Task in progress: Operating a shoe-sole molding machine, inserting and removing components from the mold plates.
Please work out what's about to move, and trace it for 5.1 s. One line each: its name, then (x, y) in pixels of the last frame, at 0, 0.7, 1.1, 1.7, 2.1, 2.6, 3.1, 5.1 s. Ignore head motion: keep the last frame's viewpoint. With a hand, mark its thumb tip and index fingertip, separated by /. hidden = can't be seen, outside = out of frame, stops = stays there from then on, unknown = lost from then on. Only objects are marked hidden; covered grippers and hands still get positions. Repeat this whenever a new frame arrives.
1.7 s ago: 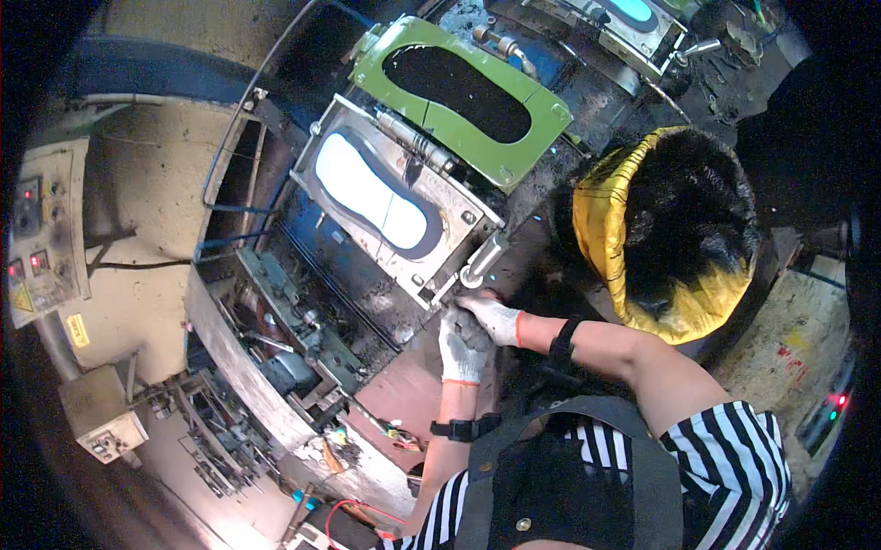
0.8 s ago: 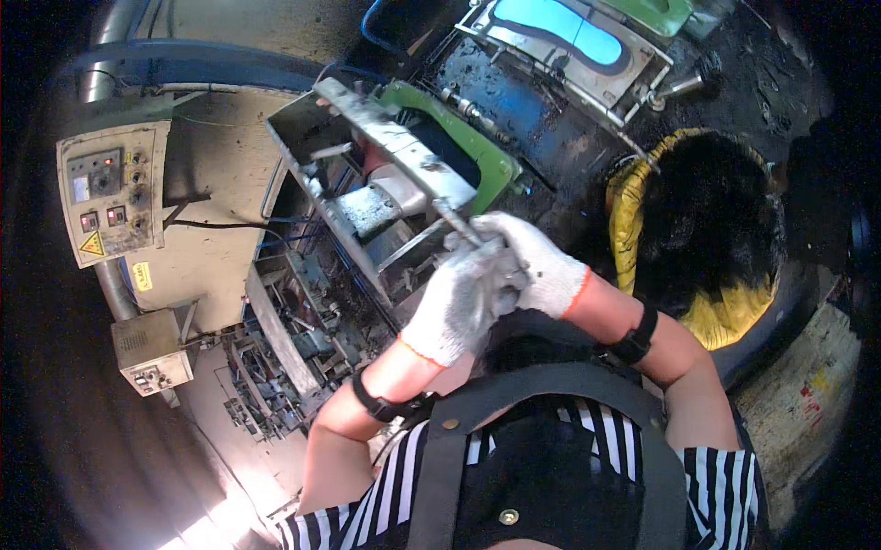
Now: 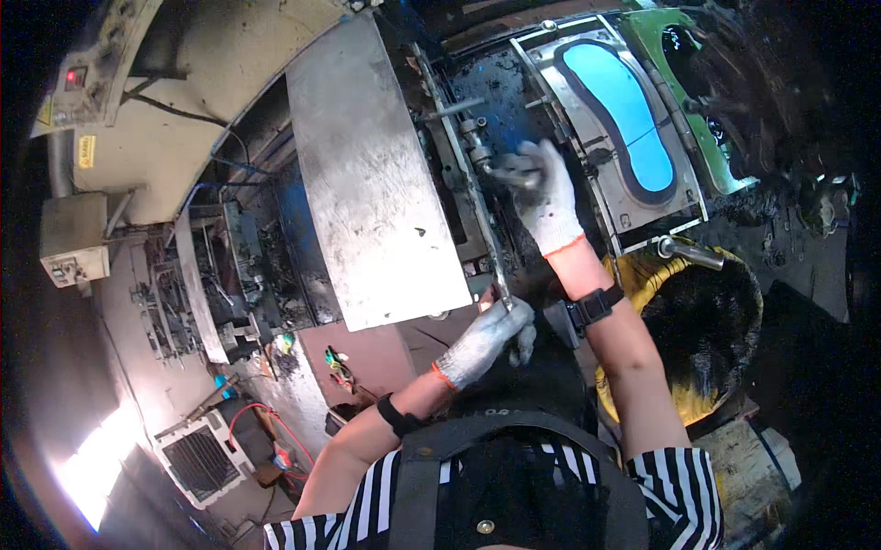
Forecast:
metal sole mold lid: (615, 124) (615, 124) (615, 124) (620, 137) (776, 146) (747, 110) (727, 93) (744, 85)
metal sole mold lid: hidden hidden (810, 146) (810, 146) (810, 146) (810, 146) (810, 146) (790, 109)
left hand: (521, 303)/(525, 318) (508, 318)/(514, 314) (577, 330)/(579, 322) (588, 271)/(601, 273) (754, 258)/(762, 273) (750, 217)/(755, 218) (761, 215)/(758, 227) (785, 197)/(792, 204)
right hand: (547, 145)/(517, 145) (448, 200)/(440, 184) (649, 302)/(637, 300) (567, 262)/(560, 270) (715, 247)/(729, 273) (732, 209)/(732, 214) (732, 125)/(723, 118) (773, 195)/(775, 208)

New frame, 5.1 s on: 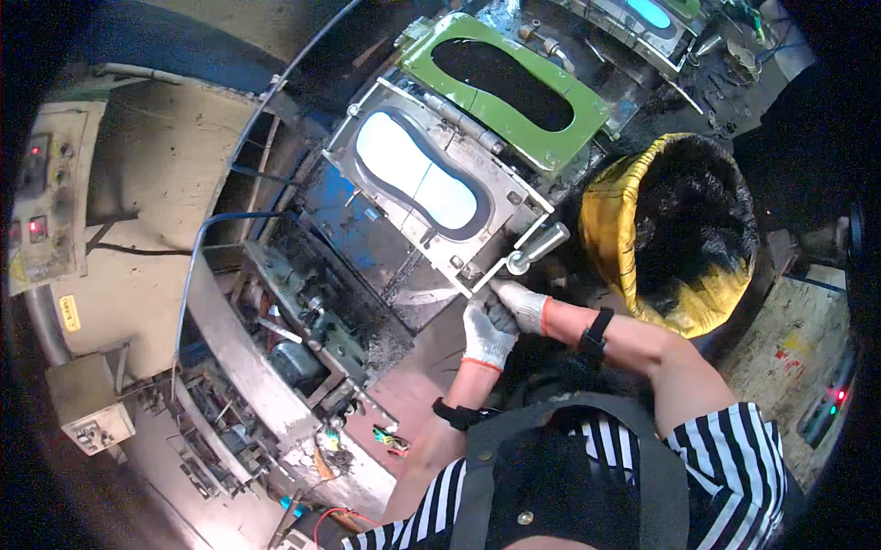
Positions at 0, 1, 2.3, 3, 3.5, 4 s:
metal sole mold lid: (420, 179) (501, 57) (468, 87) (463, 63) stops
metal sole mold lid: (636, 21) (636, 21) (636, 21) (636, 21) outside hidden
left hand: (481, 287)/(489, 295) (642, 141)/(645, 137) (605, 174)/(612, 176) (645, 124)/(639, 126) (642, 105)/(653, 106) (735, 23)/(734, 22)
right hand: (485, 277)/(482, 300) (596, 146)/(592, 156) (506, 100)/(499, 96) (658, 129)/(649, 136) (626, 120)/(629, 126) (712, 18)/(717, 17)

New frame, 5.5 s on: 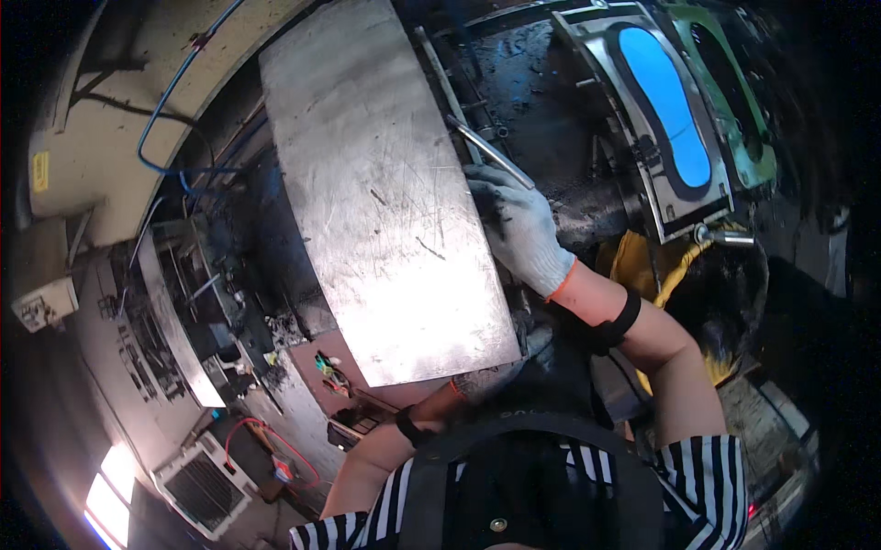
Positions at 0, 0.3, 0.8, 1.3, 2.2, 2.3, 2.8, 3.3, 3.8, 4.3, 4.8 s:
metal sole mold lid: (392, 206) (396, 218) (429, 188) stops
metal sole mold lid: (658, 117) (658, 117) (658, 117) (655, 123) hidden hidden (823, 131) (817, 120) (807, 121) (803, 110) (803, 110)
left hand: (541, 332)/(538, 339) (541, 329)/(547, 327) (577, 346)/(577, 334) (629, 249)/(635, 261) (832, 276)/(830, 273) (834, 266)/(833, 263) (791, 226)/(791, 236) (794, 233)/(793, 249) (782, 234)/(784, 245) (785, 288)/(770, 280) (790, 193)/(795, 201)
right hand: (480, 210)/(463, 189) (484, 217)/(471, 194) (646, 296)/(633, 298) (615, 243)/(603, 256) (812, 241)/(821, 259) (812, 234)/(819, 250) (759, 188)/(753, 190) (788, 135)/(779, 135) (781, 136)/(778, 123) (804, 227)/(796, 226) (773, 195)/(773, 200)

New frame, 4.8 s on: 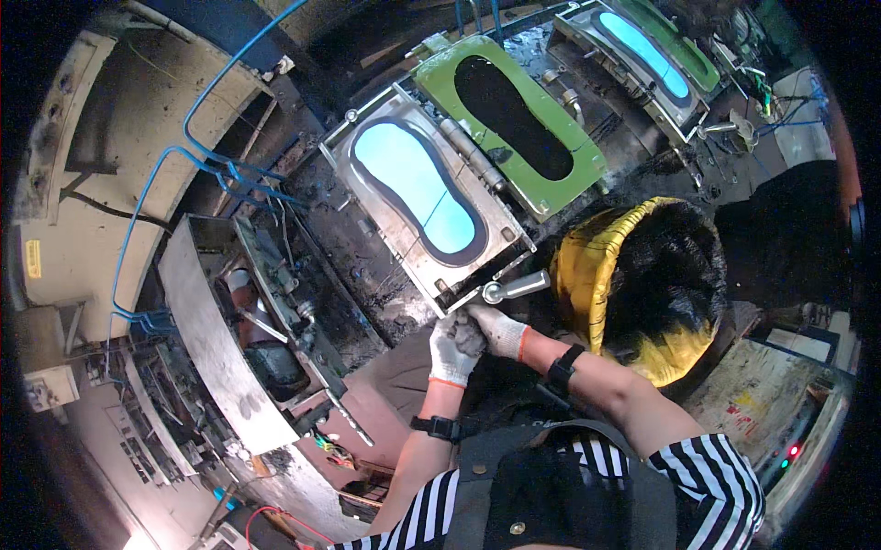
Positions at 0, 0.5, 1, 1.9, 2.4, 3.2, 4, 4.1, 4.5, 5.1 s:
metal sole mold lid: (416, 195) (428, 178) (588, 63) (573, 50) (549, 49) (587, 49) stops
metal sole mold lid: (640, 62) (640, 62) (640, 62) (640, 62) (640, 62) (640, 62) (687, 45) (727, 44) (744, 25) (728, 36)
left hand: (451, 313)/(461, 320) (444, 336)/(455, 352) (678, 229)/(672, 221) (653, 195)/(651, 196) (658, 197)/(655, 197) (690, 232)/(671, 226) (720, 142)/(733, 150) (761, 114)/(769, 119) (778, 92)/(779, 93) (758, 117)/(747, 121)
right hand: (458, 308)/(452, 318) (446, 336)/(449, 351) (622, 218)/(615, 228) (581, 145)/(556, 143) (602, 115)/(584, 106) (680, 156)/(668, 152) (711, 148)/(722, 153) (747, 121)/(756, 130) (771, 87)/(758, 80) (697, 74)/(691, 72)

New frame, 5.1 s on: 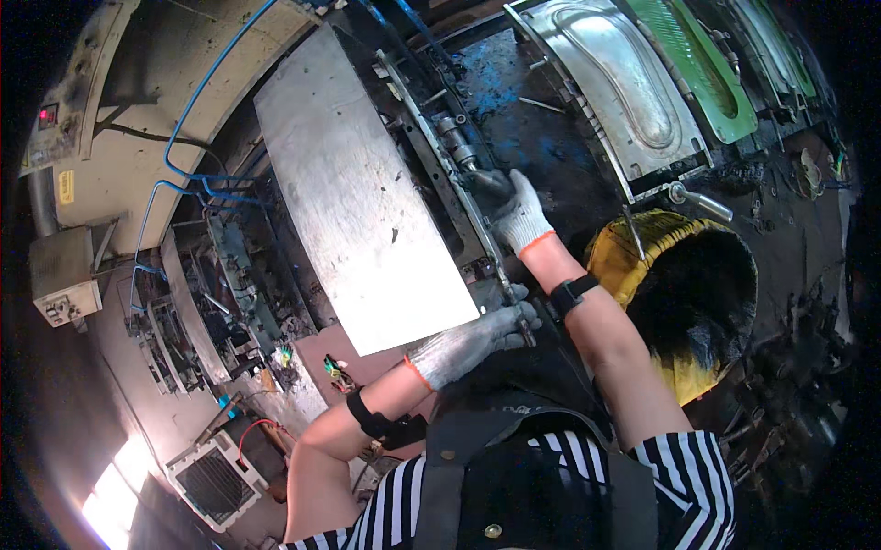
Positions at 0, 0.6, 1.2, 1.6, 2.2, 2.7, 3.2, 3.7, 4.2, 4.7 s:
metal sole mold lid: (369, 199) (367, 202) (330, 228) stops
left hand: (518, 307)/(526, 292) (536, 302)/(543, 298) (524, 283)/(532, 267) (514, 331)/(507, 342) (486, 395)/(484, 382) (478, 413)/(484, 400) (428, 350)/(425, 342) (435, 369)/(435, 357) (427, 379)/(434, 367) (411, 353)/(417, 342)
right hand: (518, 172)/(496, 173) (454, 167)/(444, 161) (551, 390)/(556, 389) (521, 432)/(520, 423) (491, 445)/(491, 440) (485, 464)/(484, 459) (480, 478)/(478, 472) (481, 481)/(476, 476) (464, 461)/(464, 456) (466, 454)/(468, 448)

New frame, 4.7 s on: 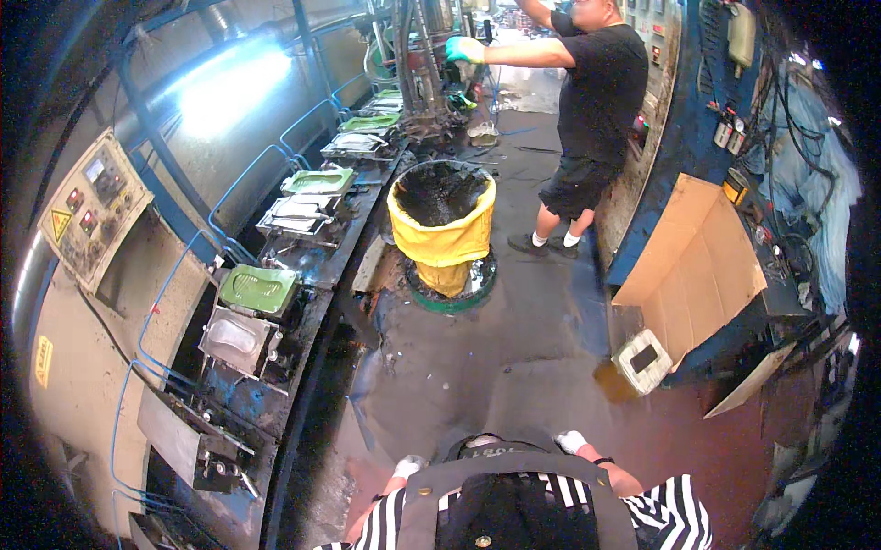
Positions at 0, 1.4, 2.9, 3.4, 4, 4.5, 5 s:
left hand: (423, 461)/(422, 458) (410, 393)/(410, 392) (442, 323)/(442, 326) (448, 302)/(447, 307) (455, 291)/(452, 297) (463, 287)/(461, 293) (487, 120)/(488, 119)
right hand: (555, 441)/(554, 442) (540, 274)/(541, 272) (554, 349)/(557, 356) (553, 319)/(554, 327) (557, 289)/(560, 300) (571, 316)/(574, 323) (577, 280)/(577, 288)

